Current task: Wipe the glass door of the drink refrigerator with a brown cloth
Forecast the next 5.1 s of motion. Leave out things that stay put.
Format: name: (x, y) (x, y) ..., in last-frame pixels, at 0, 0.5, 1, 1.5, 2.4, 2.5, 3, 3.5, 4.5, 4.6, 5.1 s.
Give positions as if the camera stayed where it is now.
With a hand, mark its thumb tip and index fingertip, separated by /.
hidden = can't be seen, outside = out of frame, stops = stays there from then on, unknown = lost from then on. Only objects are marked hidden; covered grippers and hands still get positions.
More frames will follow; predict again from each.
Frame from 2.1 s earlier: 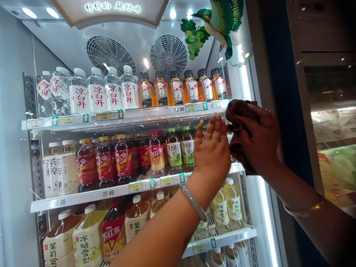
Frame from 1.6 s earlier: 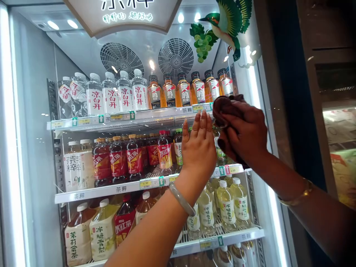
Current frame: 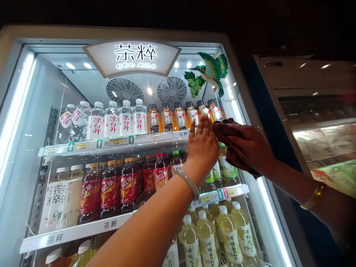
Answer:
brown cloth: (224, 135) (233, 117) (226, 108) (215, 104) (195, 97) (186, 97) (174, 94) (160, 95) (139, 102) (135, 113) (119, 117)
left hand: (213, 135)/(210, 117) (217, 121)/(217, 105) (206, 118)/(208, 103) (198, 113)/(197, 98) (176, 110)/(176, 94) (175, 109)/(175, 94) (163, 111)/(164, 95) (154, 113)/(153, 97) (137, 120)/(138, 101) (131, 122)/(132, 104) (115, 125)/(117, 107)
right hand: (227, 139)/(219, 133) (233, 122)/(226, 115) (224, 114)/(219, 107) unknown

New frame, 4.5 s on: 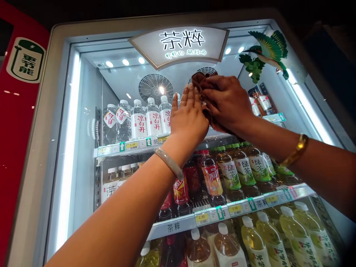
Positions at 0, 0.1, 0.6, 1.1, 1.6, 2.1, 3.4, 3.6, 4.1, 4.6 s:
brown cloth: (202, 89) (202, 102) (186, 107) (170, 114) (153, 124) (142, 136) (106, 166) (100, 171) (92, 185) (98, 231)
left hand: (204, 110)/(199, 90) (198, 112)/(193, 92) (181, 117)/(178, 97) (161, 122)/(160, 101) (144, 130)/(142, 109) (126, 140)/(129, 117) (87, 178)/(92, 151) (79, 192)/(89, 163) (69, 225)/(79, 190) outside/(66, 237)
right hand: (206, 101)/(202, 94) (205, 113)/(199, 107) (189, 116)/(183, 110) (176, 123)/(169, 119) (155, 131)/(151, 126) (144, 142)/(142, 137) unknown

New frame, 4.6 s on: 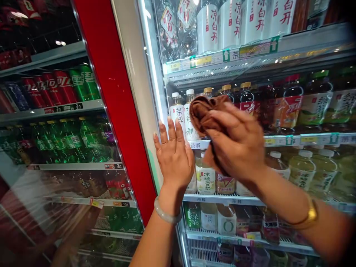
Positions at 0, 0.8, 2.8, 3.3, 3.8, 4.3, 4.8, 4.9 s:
brown cloth: (207, 119) (225, 152) hidden (332, 162) (341, 174) (350, 185) outside outside
left hand: (186, 145)/(178, 121) (193, 164)/(188, 143) (267, 184)/(276, 160) (278, 184)/(286, 159) (306, 199)/(318, 175) (333, 202)/(342, 176) (346, 203)/outside (347, 203)/outside
right hand: (211, 141)/(204, 137) (224, 164)/(217, 159) unknown

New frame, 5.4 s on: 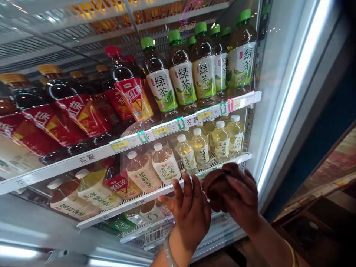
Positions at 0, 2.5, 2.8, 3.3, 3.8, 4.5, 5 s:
brown cloth: (218, 187) (246, 198) (245, 206) (254, 191) (256, 195) (251, 199) (249, 204)
left hand: (199, 196)/(197, 179) (245, 209)/(245, 203) (246, 215)/(242, 201) (247, 195)/(250, 187) (249, 200)/(251, 192) (246, 205)/(246, 194) (242, 208)/(245, 196)
right hand: (223, 184)/(224, 180) (249, 202)/(254, 205) (244, 206)/(239, 201) (253, 191)/(251, 190) (258, 198)/(253, 194) (253, 203)/(250, 197) (249, 208)/(245, 201)

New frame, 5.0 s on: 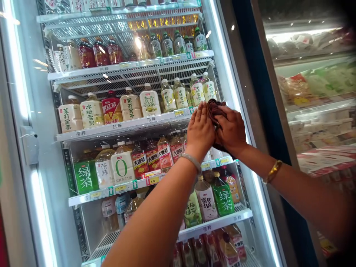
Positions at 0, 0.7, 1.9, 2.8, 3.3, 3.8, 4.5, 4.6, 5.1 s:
brown cloth: (216, 115) (203, 124) (178, 127) (162, 130) (144, 149) (134, 147) (122, 141) (116, 151) (105, 158)
left hand: (210, 122)/(210, 106) (180, 137)/(183, 119) (161, 143)/(158, 125) (144, 146)/(142, 127) (134, 148)/(131, 130) (132, 150)/(130, 132) (118, 156)/(118, 139) (115, 157)/(114, 139) (103, 162)/(104, 143)
right hand: (218, 121)/(212, 115) (202, 131)/(197, 127) (179, 135)/(173, 129) (162, 138)/(156, 133) (147, 155)/(142, 152) (136, 153)/(133, 151) (123, 151)/(119, 145) (118, 162)/(115, 156) (108, 171)/(104, 166)

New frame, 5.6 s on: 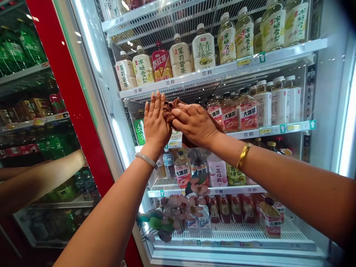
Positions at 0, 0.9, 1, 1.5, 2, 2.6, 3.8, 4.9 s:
brown cloth: (172, 113) (210, 119) (230, 117) (232, 131) (223, 150) (247, 157) (268, 184) (291, 193)
left hand: (169, 115)/(166, 95) (199, 138)/(198, 118) (200, 138)/(198, 118) (209, 141)/(209, 123) (215, 153)/(211, 137) (230, 165)/(226, 149) (261, 195)/(254, 177) (281, 200)/(272, 178)
right hand: (180, 126)/(173, 122) (217, 132)/(211, 128) (228, 129)/(225, 123) (230, 140)/(228, 137) (227, 157)/(224, 156) (251, 168)/(248, 167) (268, 197)/(266, 197) (295, 200)/(291, 194)

